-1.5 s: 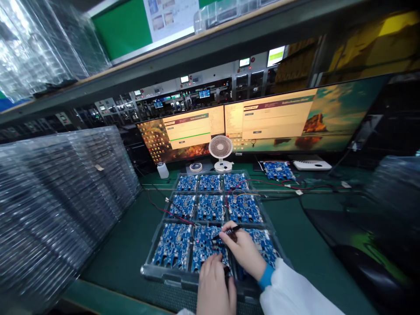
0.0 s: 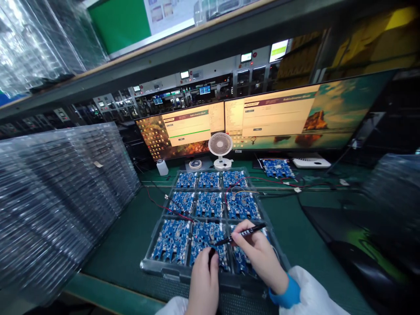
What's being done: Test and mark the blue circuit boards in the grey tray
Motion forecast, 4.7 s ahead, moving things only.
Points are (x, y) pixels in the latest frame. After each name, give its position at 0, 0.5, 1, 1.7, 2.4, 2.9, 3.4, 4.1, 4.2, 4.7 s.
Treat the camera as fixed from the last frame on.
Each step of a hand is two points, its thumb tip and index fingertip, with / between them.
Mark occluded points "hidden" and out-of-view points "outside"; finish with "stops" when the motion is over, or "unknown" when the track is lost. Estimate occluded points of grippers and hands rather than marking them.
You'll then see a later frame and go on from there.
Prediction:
black marker pen: (241, 234) (253, 258) (297, 262) (291, 237) (289, 239) (288, 239) (285, 237) (281, 240) (283, 240) (280, 243)
black marker cap: (211, 255) (233, 275) (266, 270) hidden hidden hidden hidden hidden hidden hidden
red and black test cable with connector: (177, 214) (177, 214) (177, 214) (182, 216) (181, 214) (177, 209) (179, 204) stops
left hand: (214, 255)/(216, 250) (237, 276)/(240, 277) unknown
right hand: (233, 230)/(234, 236) (246, 262)/(246, 263) (291, 262)/(283, 260) (286, 237)/(275, 235) (283, 241)/(277, 240) (282, 245)/(277, 241) (282, 255)/(274, 241) (280, 258)/(275, 248) (281, 257)/(276, 247) (277, 265)/(273, 252)

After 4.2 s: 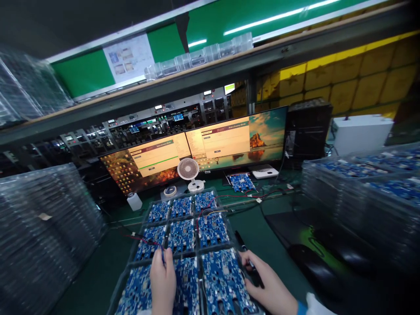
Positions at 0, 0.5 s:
right hand: (249, 279)/(244, 268) (248, 290)/(243, 275)

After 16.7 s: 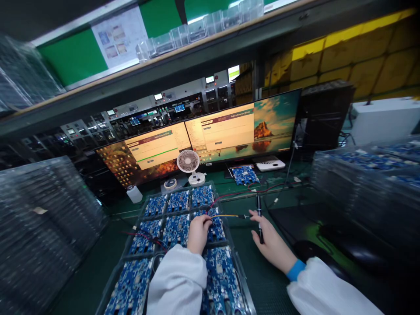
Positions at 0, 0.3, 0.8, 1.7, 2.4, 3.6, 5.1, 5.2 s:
black marker pen: (260, 219) (259, 219) (257, 220) (255, 222) (256, 222) (255, 224) (257, 228) (256, 228)
yellow test cable with connector: (227, 216) (227, 216) (226, 219) (218, 213) stops
red and black power lead: (222, 199) (222, 199) (222, 199) (202, 208) (212, 181) (218, 181) (205, 194) (205, 194)
left hand: (209, 221)/(212, 220) (209, 221)/(212, 221) (209, 224)/(213, 225) (183, 219)/(187, 222) (206, 203)/(207, 201) (212, 208)/(214, 201) (168, 251)/(167, 242) (168, 249)/(167, 241)
right hand: (254, 229)/(249, 221) (255, 230)/(249, 221) (254, 233)/(247, 222) (253, 237)/(245, 223) (255, 238)/(244, 223) (255, 238)/(245, 224) (252, 241)/(246, 227) (251, 243)/(245, 228)

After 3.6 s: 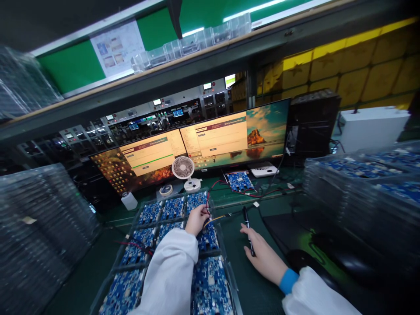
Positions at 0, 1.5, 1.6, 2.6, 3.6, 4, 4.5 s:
black marker pen: (249, 232) (250, 236) (249, 236) (223, 263) (206, 266) (205, 266) (200, 268)
grey tray of blue circuit boards: (169, 250) (169, 250) (169, 250) (162, 258) (151, 256) stops
red and black test cable with connector: (138, 246) (135, 254) (133, 252) (139, 258) (131, 257) stops
red and black power lead: (211, 189) (195, 204) stops
left hand: (206, 215)/(209, 208) (160, 261)/(160, 252) (160, 259)/(159, 250) (172, 264)/(175, 266) (169, 281)/(173, 286) (179, 283)/(181, 291) (177, 285)/(181, 293)
right hand: (248, 247)/(239, 232) (245, 250)/(240, 236) (244, 252)/(239, 236) outside/(217, 272) outside/(199, 277) outside/(199, 281) outside/(192, 282)

